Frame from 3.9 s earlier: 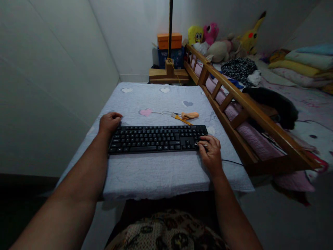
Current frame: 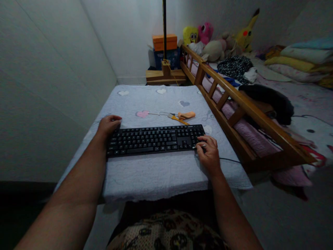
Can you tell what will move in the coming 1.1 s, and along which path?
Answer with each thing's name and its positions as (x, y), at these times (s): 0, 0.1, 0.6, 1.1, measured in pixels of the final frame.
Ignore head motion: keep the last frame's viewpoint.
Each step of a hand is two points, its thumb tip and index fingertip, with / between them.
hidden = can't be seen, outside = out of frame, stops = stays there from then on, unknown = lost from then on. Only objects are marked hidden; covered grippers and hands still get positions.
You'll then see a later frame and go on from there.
small wooden-handled brush: (199, 145) (199, 145) (203, 144) (207, 144)
right hand: (198, 145)/(194, 148) (198, 145)/(195, 147) (201, 144)/(198, 147) (206, 144)/(203, 146)

